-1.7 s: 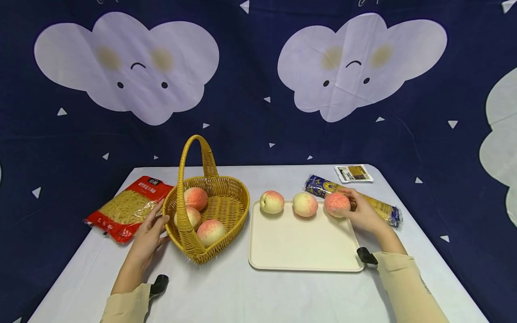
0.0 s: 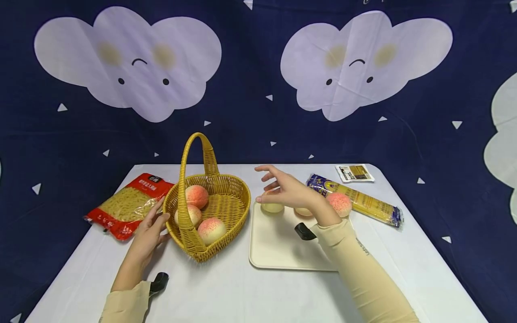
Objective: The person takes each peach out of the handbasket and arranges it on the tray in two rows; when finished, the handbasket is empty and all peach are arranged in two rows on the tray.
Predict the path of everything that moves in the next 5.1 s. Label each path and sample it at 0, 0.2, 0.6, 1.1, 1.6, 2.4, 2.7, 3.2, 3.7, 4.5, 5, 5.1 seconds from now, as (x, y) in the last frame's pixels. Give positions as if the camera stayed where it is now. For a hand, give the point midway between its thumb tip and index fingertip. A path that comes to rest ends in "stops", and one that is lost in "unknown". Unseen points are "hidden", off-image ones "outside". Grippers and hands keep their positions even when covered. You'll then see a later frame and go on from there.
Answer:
peach: (212, 231) (212, 231) (212, 231) (212, 231) (212, 231) (209, 231) (209, 231) (216, 219) (219, 212) (220, 212) (221, 206) (224, 206)
right hand: (256, 184) (242, 191) (224, 198) (209, 209) (206, 218) (204, 231) (205, 233) (212, 219) (215, 211) (214, 211) (217, 204) (220, 203)

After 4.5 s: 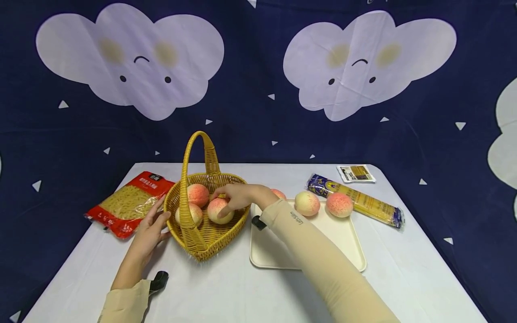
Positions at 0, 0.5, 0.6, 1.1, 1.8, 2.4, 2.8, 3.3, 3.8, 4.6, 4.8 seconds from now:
peach: (221, 211) (223, 206) (226, 205) (245, 208) (262, 217) (265, 229) (265, 233) (268, 234) (270, 233) (268, 237) (268, 238)
right hand: (215, 210) (218, 204) (221, 203) (243, 205) (260, 215) (264, 225) (265, 229) (268, 230) (267, 229) (268, 235) (268, 235)

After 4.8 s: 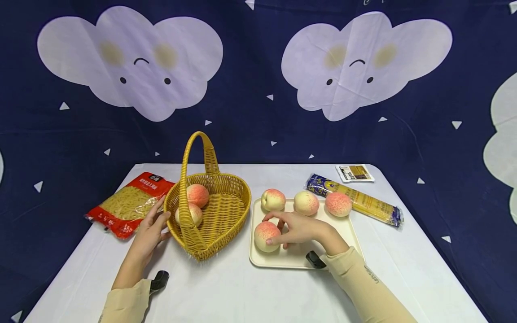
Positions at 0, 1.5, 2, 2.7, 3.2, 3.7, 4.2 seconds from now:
right hand: (267, 234) (215, 185) (201, 189) (194, 196) (197, 196) (196, 196) (195, 200)

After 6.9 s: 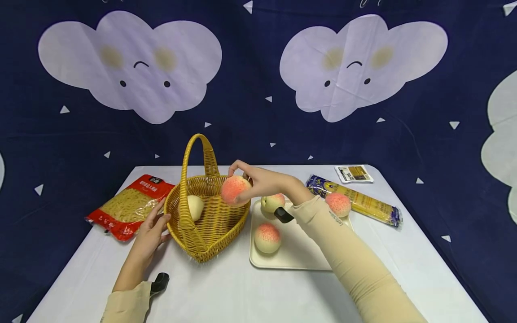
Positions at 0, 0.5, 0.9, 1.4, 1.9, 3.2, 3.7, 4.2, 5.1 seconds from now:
peach: (236, 191) (269, 187) (294, 195) (305, 210) (305, 220) (304, 235) stops
right hand: (232, 189) (263, 187) (292, 193) (300, 209) (300, 217) (302, 233) (303, 234) (302, 225) (278, 194)

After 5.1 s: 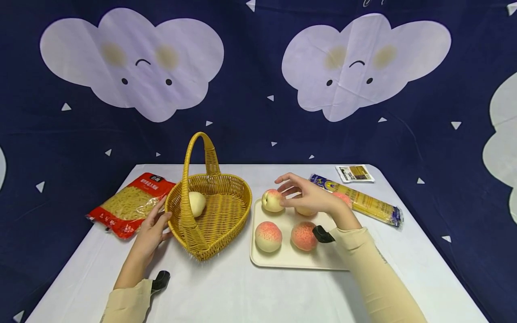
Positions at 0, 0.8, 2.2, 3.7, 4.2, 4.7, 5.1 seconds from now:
right hand: (279, 193) (244, 184) (208, 183) (191, 203) (190, 206) (191, 210) (193, 211)

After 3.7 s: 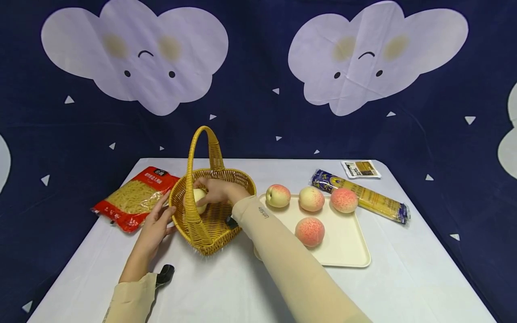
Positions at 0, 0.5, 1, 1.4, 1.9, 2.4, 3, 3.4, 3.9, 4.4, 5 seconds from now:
peach: (196, 200) (196, 202) (200, 207) (202, 207) (206, 205) (210, 199) (226, 189) (240, 188) (265, 190) (291, 193) (318, 204)
right hand: (195, 198) (194, 201) (195, 205) (197, 206) (201, 204) (206, 197) (224, 188) (239, 188) (264, 189) (292, 193) (319, 205)

